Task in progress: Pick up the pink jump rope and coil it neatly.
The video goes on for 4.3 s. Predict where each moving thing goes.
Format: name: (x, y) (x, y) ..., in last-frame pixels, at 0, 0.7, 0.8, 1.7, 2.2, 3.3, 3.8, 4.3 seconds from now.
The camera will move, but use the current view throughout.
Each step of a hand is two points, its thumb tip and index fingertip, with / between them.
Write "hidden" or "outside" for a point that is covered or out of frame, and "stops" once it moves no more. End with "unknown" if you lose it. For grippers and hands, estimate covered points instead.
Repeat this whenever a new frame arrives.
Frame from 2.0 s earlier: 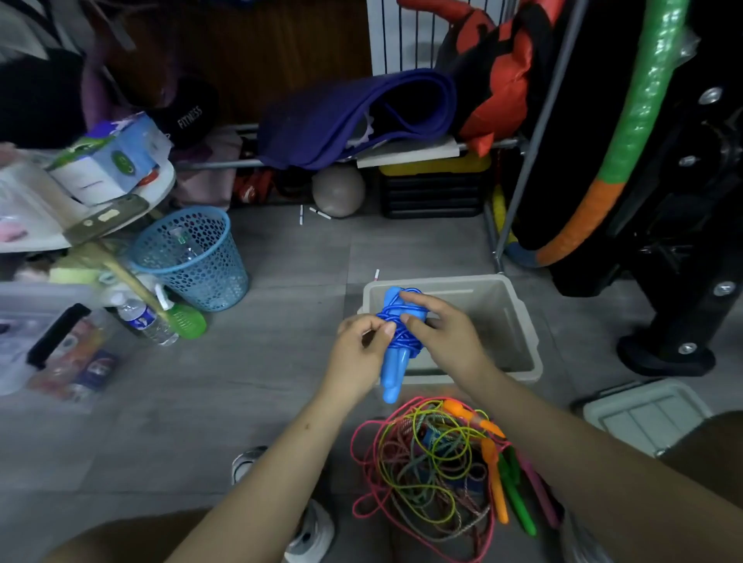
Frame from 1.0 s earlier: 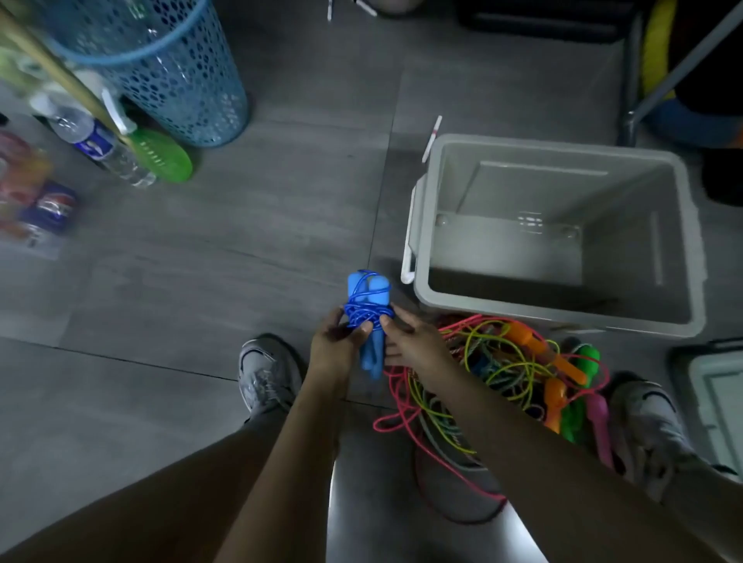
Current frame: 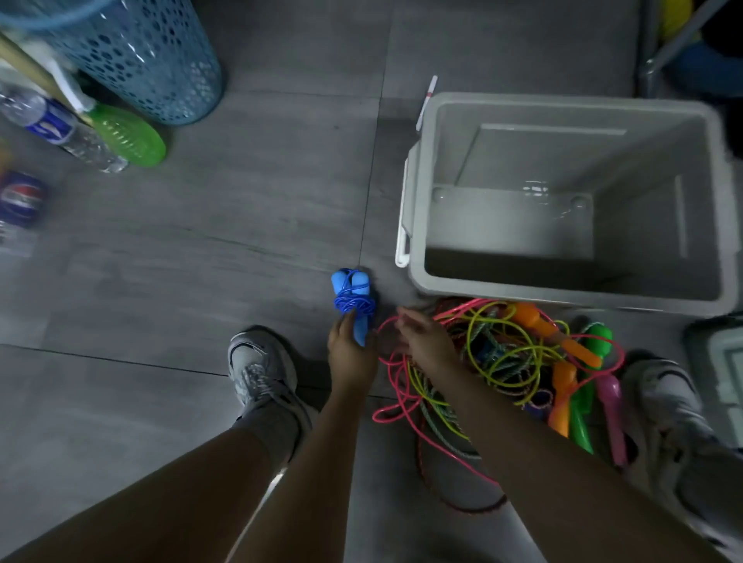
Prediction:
blue jump rope: (354, 302) (363, 320) stops
pink jump rope: (409, 392) (409, 392) (409, 392) (474, 327) (536, 312) hidden (715, 300) (489, 328)
left hand: (371, 335)/(354, 314) (493, 328)/(470, 307) (489, 318)/(462, 299) (489, 323)/(477, 352) (553, 288)/(559, 313) unknown
right hand: (395, 320)/(391, 309) (546, 350)/(549, 329) (543, 344)/(544, 324) (527, 327)/(524, 308) (595, 316)/(574, 348) unknown

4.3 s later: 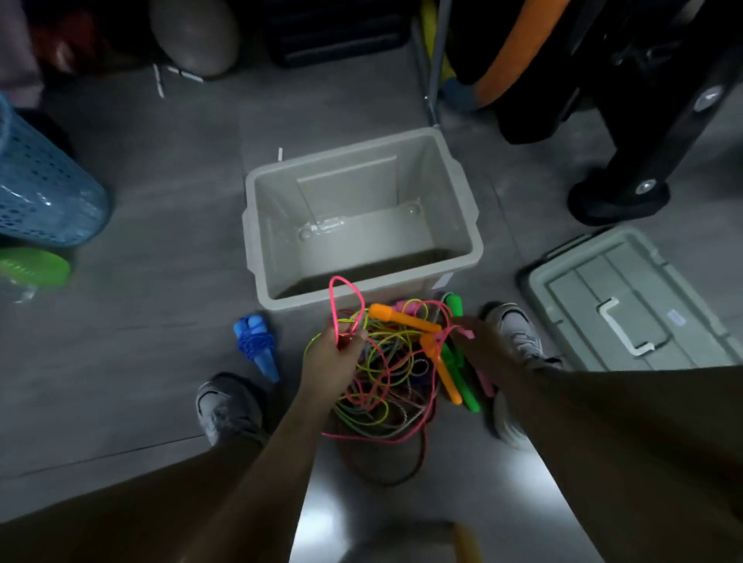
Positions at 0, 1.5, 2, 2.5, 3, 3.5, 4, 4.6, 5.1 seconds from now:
pink jump rope: (348, 325) (424, 322) (244, 374) (262, 306) (245, 277) (274, 308) (298, 297) (185, 246) (352, 268)
left hand: (364, 325)/(359, 341) (385, 245)/(391, 252) (230, 204)/(269, 248) (306, 231)/(308, 224) (226, 179)/(273, 202) (339, 257)/(349, 244) (284, 215)/(301, 242) (189, 219)/(226, 217) (366, 279)/(379, 278)
right hand: (451, 332)/(449, 328) (406, 304)/(421, 310) (369, 263)/(362, 324) (399, 171)/(373, 197) (346, 255)/(333, 324) (392, 192)/(394, 213) (384, 156)/(381, 171) (425, 306)/(450, 329) (385, 164)/(362, 181)

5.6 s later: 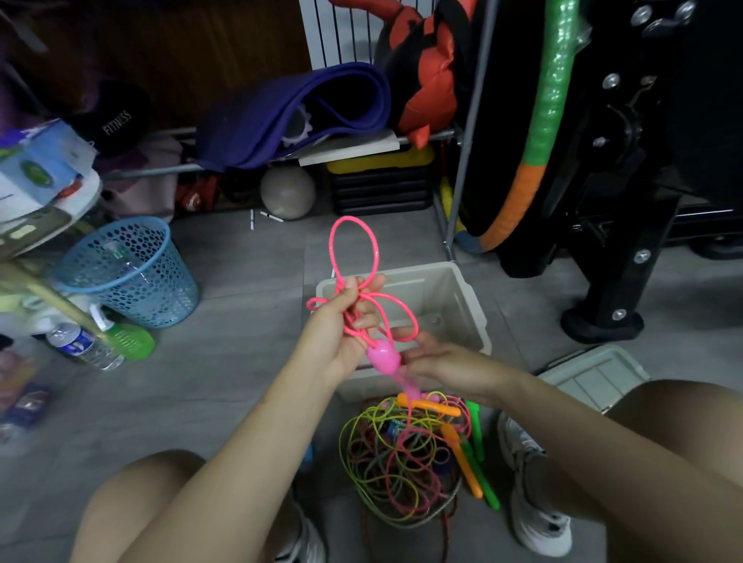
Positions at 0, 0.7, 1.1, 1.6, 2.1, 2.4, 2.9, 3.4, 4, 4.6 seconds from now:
pink jump rope: (366, 313) (366, 330) (388, 323) (344, 328) (401, 337) (378, 319) (314, 310) (399, 333) (381, 328) (313, 295)
left hand: (358, 280)/(373, 280) (360, 315)/(374, 303) (398, 324)/(402, 331) (335, 297)/(345, 300) (426, 354)/(425, 337) (384, 303)/(397, 316) (298, 268)/(320, 279) (426, 360)/(420, 332) (375, 297)/(389, 307) (309, 263)/(318, 274)
right hand: (392, 375)/(382, 349) (448, 275)/(439, 295) (444, 267)/(429, 283) (432, 366)/(444, 378) (421, 282)/(416, 300) (438, 274)/(433, 303) (455, 374)/(459, 386) (434, 271)/(415, 279) (455, 275)/(447, 303) (446, 393)/(450, 398)

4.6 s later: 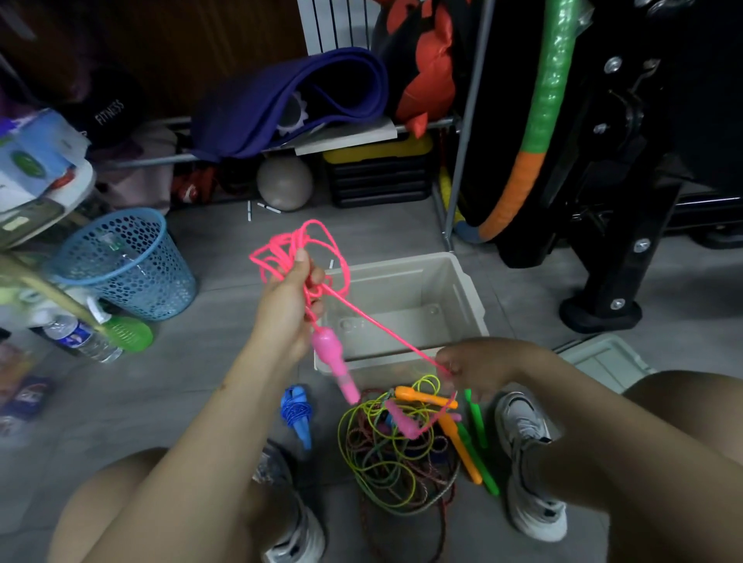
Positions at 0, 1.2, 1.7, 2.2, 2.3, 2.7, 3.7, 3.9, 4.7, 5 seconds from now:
pink jump rope: (309, 284) (366, 315) (356, 312) (363, 334) (370, 333) (432, 351) (401, 345) (402, 329) (414, 346) (406, 340)
left hand: (304, 253)/(313, 264) (371, 277)/(377, 303) (345, 264)/(357, 288) (333, 275)/(341, 284) (336, 280)/(342, 291) (368, 303)/(373, 341) (409, 367)/(424, 351) (415, 357)/(430, 347) (426, 330)/(450, 370) (431, 349)/(443, 367)
right hand: (443, 383)/(447, 387) (437, 359)/(417, 349) (390, 391)/(383, 351) (371, 366)/(367, 370) (381, 349)/(389, 366) (405, 313)/(416, 343) (410, 301)/(406, 314) (428, 287)/(420, 290) (410, 293)/(399, 299) (416, 280)/(405, 308)

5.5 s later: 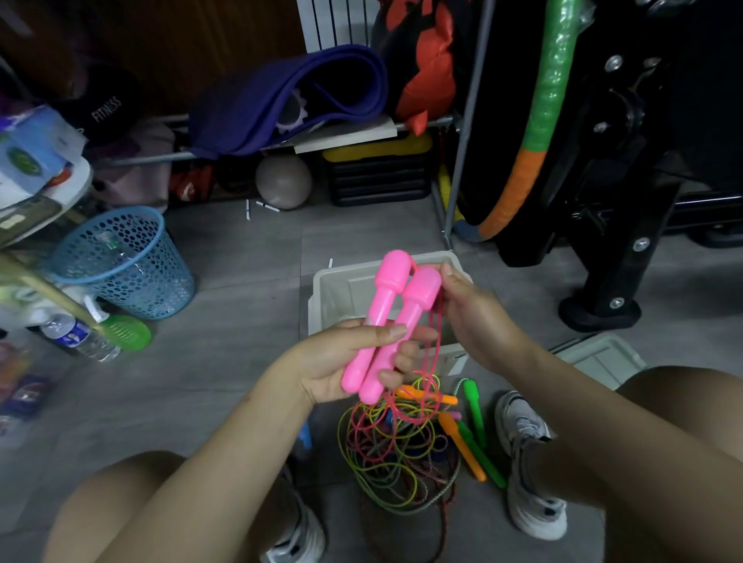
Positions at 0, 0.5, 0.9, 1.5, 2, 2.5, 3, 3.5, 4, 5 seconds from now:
pink jump rope: (394, 323) (373, 305) (383, 325) (416, 389) (415, 377) (402, 337) (402, 341) (405, 330) (395, 319) (397, 318)
left hand: (417, 342)/(442, 344) (393, 316)/(405, 313) (397, 344)/(399, 344) (400, 411)/(403, 414) (398, 399)/(398, 401) (406, 358)/(420, 364) (422, 327)/(411, 373) (410, 326)/(413, 358) (395, 309)/(391, 316) (403, 317)/(407, 308)
right hand: (438, 263)/(409, 277) (413, 305)/(411, 312) (402, 328)/(389, 333) (405, 372)/(417, 345) (397, 347)/(407, 334) (404, 352)/(385, 298) (398, 373)/(378, 304) (421, 342)/(393, 300) (399, 330)/(413, 333) (421, 313)/(417, 317)

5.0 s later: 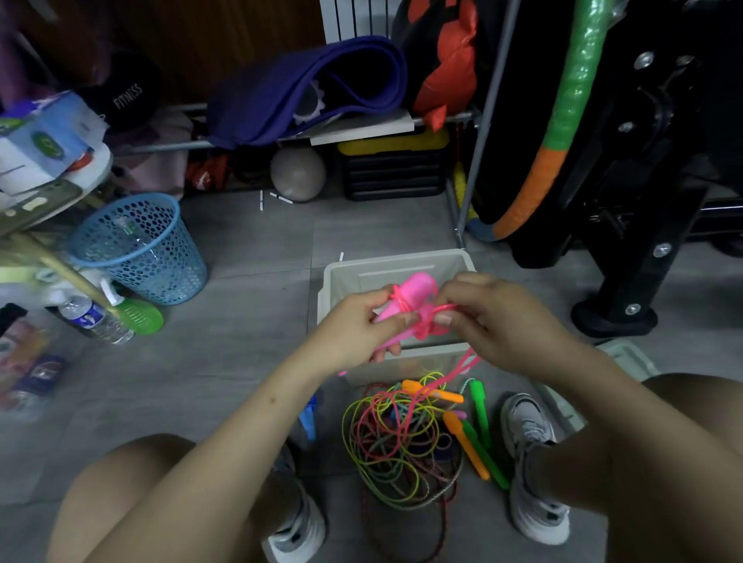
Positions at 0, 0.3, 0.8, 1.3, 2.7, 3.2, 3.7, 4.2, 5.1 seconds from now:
pink jump rope: (409, 313) (435, 338) (444, 367) (433, 335) (423, 310) (422, 293) (419, 283) (429, 309) (428, 299)
left hand: (414, 313)/(419, 305) (429, 338)/(436, 338) (437, 362)/(440, 375) (431, 332)/(431, 268) (416, 330)/(412, 338) (411, 312)/(403, 322) (413, 300)/(411, 308) (411, 329)/(407, 330) (420, 322)/(427, 279)
right hand: (434, 310)/(429, 314) (423, 300)/(428, 297) (430, 330)/(437, 319) (441, 283)/(413, 330) (426, 307)/(442, 307) (439, 288)/(445, 309) (430, 279)/(441, 306) (467, 242)/(451, 289) (475, 254)/(441, 251)

